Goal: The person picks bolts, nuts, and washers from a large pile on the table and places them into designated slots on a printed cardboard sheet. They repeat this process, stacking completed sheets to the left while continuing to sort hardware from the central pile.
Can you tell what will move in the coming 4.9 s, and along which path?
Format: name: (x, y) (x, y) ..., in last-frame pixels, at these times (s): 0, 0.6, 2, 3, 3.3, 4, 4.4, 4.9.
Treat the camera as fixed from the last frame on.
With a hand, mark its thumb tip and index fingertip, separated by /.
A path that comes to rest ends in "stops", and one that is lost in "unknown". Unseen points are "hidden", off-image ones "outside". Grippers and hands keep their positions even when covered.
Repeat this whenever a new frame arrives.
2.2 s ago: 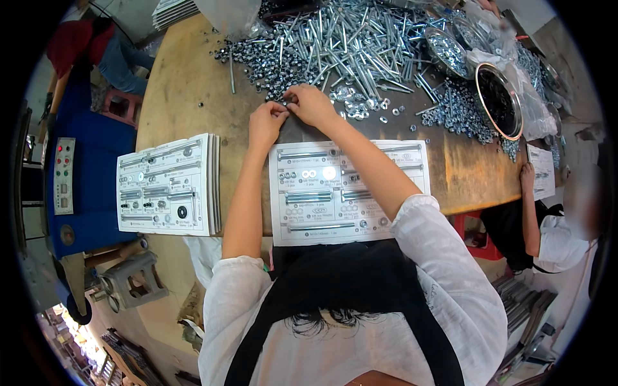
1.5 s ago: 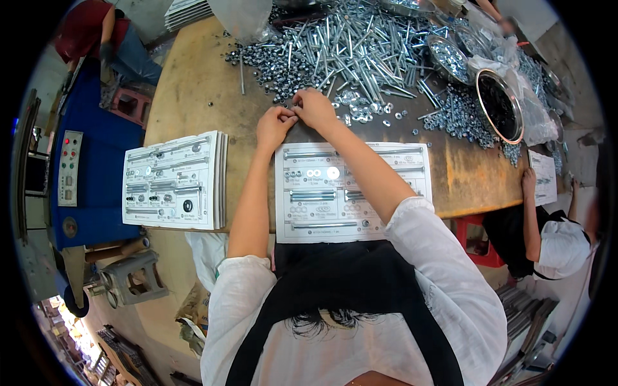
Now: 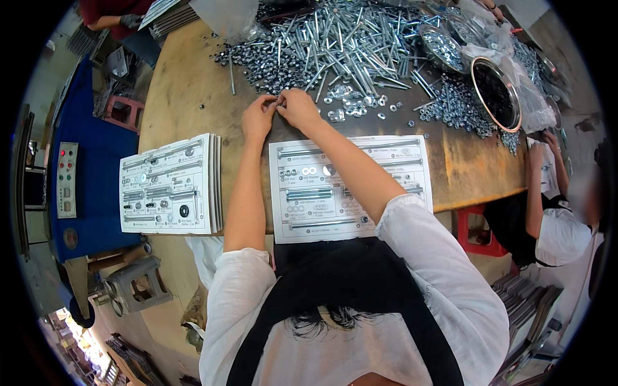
bunch of small steel nuts: (276, 101) (350, 205) stops
bunch of small steel nuts: hidden hidden (278, 98) (294, 207) stops
small silver washer: hidden hidden hidden hidden (347, 103) (380, 191) (405, 151) (406, 148)
left hand: (275, 104)/(272, 99) (343, 209)/(343, 202) (280, 109)/(275, 105) (291, 212)/(291, 201) (328, 139)/(326, 134) (377, 196)/(375, 186) (402, 155)/(400, 146) (371, 124)/(365, 118)
right hand: (278, 107)/(283, 102) (357, 211)/(356, 203) (278, 100)/(279, 95) (305, 204)/(303, 196) (354, 107)/(350, 103) (437, 154)/(434, 149) stops

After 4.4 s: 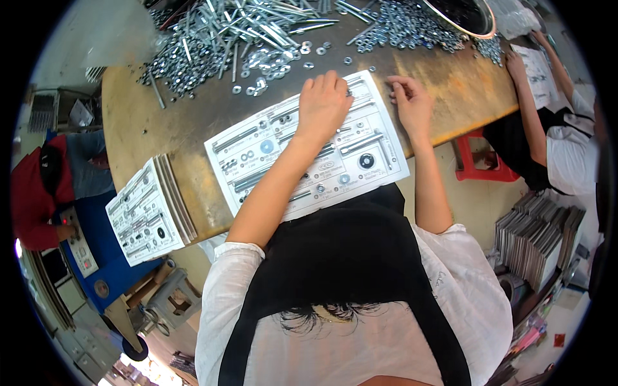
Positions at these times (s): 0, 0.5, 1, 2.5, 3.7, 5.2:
bunch of silver washers: hidden hidden (259, 89) (329, 162) stops
left hand: (350, 99)/(343, 90) (300, 79)/(291, 74) (262, 95)/(254, 90) (324, 170)/(322, 158) (325, 171)/(323, 161) (245, 119)/(247, 113)
right hand: (395, 83)/(390, 79) (397, 83)/(392, 77) (263, 79)/(262, 76) (341, 165)/(341, 159) (341, 165)/(338, 158) (254, 118)/(258, 117)

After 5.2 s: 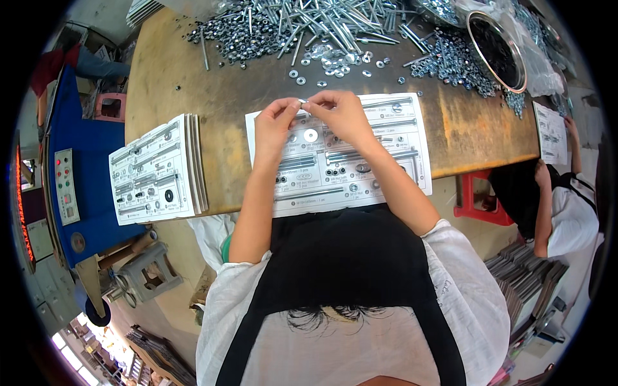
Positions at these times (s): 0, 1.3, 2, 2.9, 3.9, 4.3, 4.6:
printed cardboard hardware sheet: (338, 153) (337, 153) (300, 147) (154, 176) (146, 173) stops
printed cardboard hardware sheet: (550, 133) (550, 133) (550, 133) (550, 133) (500, 143) (497, 141) (496, 149)
bunch of silver washers: (302, 103) (301, 176) (301, 176) hidden hidden hidden hidden
left hand: (297, 105)/(297, 100) (248, 190)/(246, 187) (212, 215)/(208, 198) (112, 210)/(112, 199) (185, 159)/(195, 150) (255, 147)/(270, 143) (372, 175)/(381, 169)
right hand: (307, 106)/(308, 106) (432, 134)/(427, 128) (417, 110)/(407, 106) (187, 155)/(185, 153) (503, 175)/(504, 179) (493, 172)/(487, 171) (487, 176)/(485, 172)

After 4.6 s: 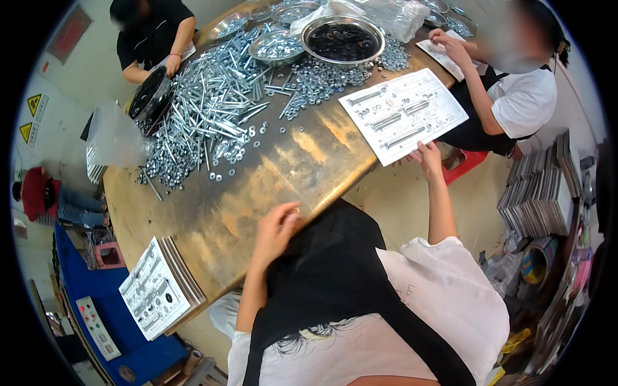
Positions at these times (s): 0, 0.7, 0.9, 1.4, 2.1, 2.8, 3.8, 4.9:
printed cardboard hardware sheet: (404, 114) (325, 182) (296, 199) (274, 213) stops
long steel bolt: hidden hidden hidden hidden (252, 134) (277, 175) stops
left hand: (293, 215)/(298, 206) (289, 251)/(292, 262) (259, 269)/(265, 276) (237, 289)/(243, 297) (194, 163)/(191, 167) (272, 189)/(268, 186) (239, 162)/(235, 162) (259, 165)/(257, 160)
right hand: (418, 140)/(415, 139) (338, 228)/(332, 221) (317, 243)/(308, 247) (271, 219)/(269, 225) (269, 133)/(265, 130) (300, 161)/(295, 159) (288, 102)/(285, 97) (268, 82)/(270, 80)

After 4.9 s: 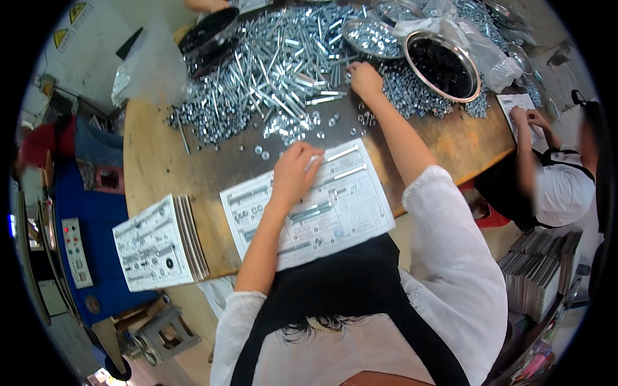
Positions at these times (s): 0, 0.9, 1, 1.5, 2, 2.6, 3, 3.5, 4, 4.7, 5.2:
steel spacer tube: (349, 71) (297, 132) (311, 147) (362, 201) (355, 201) stops
large black washer: hidden hidden hidden hidden hidden hidden (438, 68) (416, 89) (358, 217) hidden hidden
left hand: (320, 162)/(319, 154) (302, 143)/(304, 144) (315, 156)/(313, 154) (358, 207)/(356, 199) (349, 191)/(351, 185) (338, 183)/(339, 178) (272, 213)/(273, 211) (268, 214)/(270, 210) (257, 215)/(259, 210) (225, 137)/(220, 131) (224, 147)/(225, 145)
right hand: (350, 71)/(351, 68) (304, 161)/(297, 171) (333, 182)/(324, 183) (371, 209)/(376, 207) (370, 210)/(381, 205) (441, 79)/(441, 75) (437, 73)/(435, 65) (415, 85)/(413, 83) (366, 213)/(369, 212) (259, 121)/(257, 117) (262, 124)/(264, 120)

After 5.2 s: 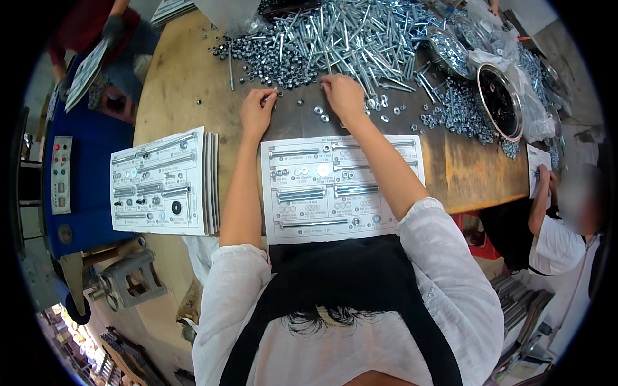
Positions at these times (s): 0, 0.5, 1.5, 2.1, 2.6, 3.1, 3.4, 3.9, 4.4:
bunch of small steel nuts: (274, 94) (269, 114) (270, 110) (272, 111) (327, 184) (342, 205) (342, 204) (342, 204) hidden
bunch of small steel nuts: hidden hidden hidden hidden (269, 114) (269, 114) (264, 110) (269, 115) (292, 206)
left hand: (274, 95)/(275, 93) (260, 106)/(266, 100) (262, 106)/(265, 105) (266, 120)/(263, 117) (311, 188)/(307, 180) (318, 188)/(315, 184) (259, 105)/(256, 102) (272, 117)/(269, 109) (282, 212)/(281, 203)
right hand: (323, 85)/(325, 82) (310, 92)/(312, 87) (297, 100)/(300, 99) (278, 112)/(280, 107) (348, 187)/(347, 177) (349, 202)/(347, 196) (294, 106)/(286, 102) (294, 95)/(295, 90) (306, 210)/(303, 204)

